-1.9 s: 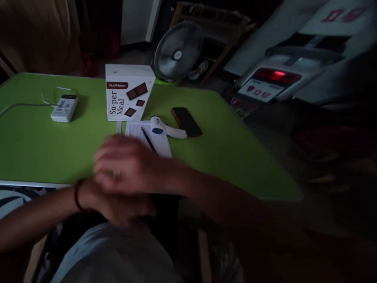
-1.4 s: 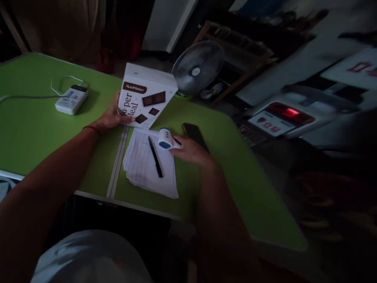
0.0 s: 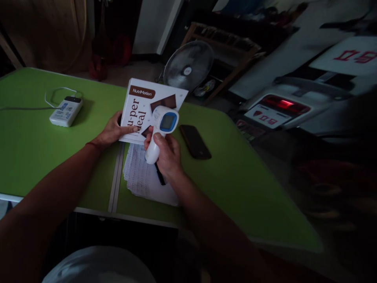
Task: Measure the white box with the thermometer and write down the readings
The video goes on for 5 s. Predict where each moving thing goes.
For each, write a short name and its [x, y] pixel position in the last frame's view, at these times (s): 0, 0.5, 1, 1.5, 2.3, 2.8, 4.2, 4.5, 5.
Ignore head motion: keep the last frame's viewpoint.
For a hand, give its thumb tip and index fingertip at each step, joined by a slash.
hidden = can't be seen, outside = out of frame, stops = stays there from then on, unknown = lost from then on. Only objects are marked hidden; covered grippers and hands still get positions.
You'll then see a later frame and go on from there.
white Super Meal box: [150, 110] [152, 113] [151, 112] [153, 110] [140, 101] [142, 103] [147, 104] stops
white and blue infrared thermometer: [160, 132] [160, 134] [160, 135] [161, 135] [170, 140] [168, 136] [173, 143] stops
black pen: [159, 173] [159, 173] [159, 173] [159, 173] [159, 173] [159, 173] [170, 151] stops
left hand: [140, 131]/[135, 118] [141, 132]/[135, 118] [139, 132]/[133, 117] [141, 130]/[135, 116] [134, 122]/[124, 102] [134, 123]/[120, 99] unknown
right hand: [153, 133]/[148, 135] [154, 134]/[148, 134] [153, 135]/[151, 137] [152, 135]/[150, 137] [162, 147]/[168, 147] [161, 144]/[164, 141] [159, 137]/[150, 139] [152, 146]/[150, 145] [150, 146]/[151, 146]

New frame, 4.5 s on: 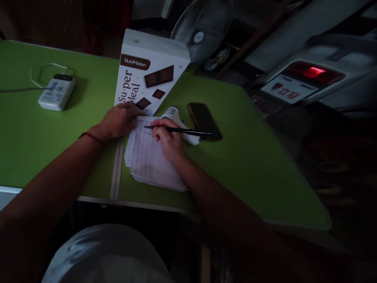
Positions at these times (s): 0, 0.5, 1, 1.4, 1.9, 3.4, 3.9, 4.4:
left hand: [134, 124]/[137, 119] [141, 143]/[144, 120] stops

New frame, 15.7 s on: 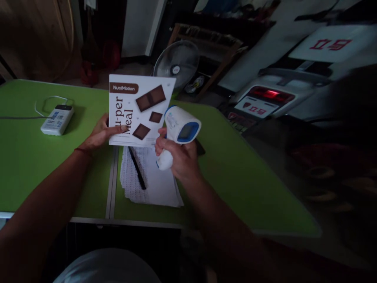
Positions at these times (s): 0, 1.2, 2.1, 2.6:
white and blue infrared thermometer: [176, 136] [151, 144] stops
right hand: [159, 140]/[159, 134] [132, 145]/[138, 146] stops

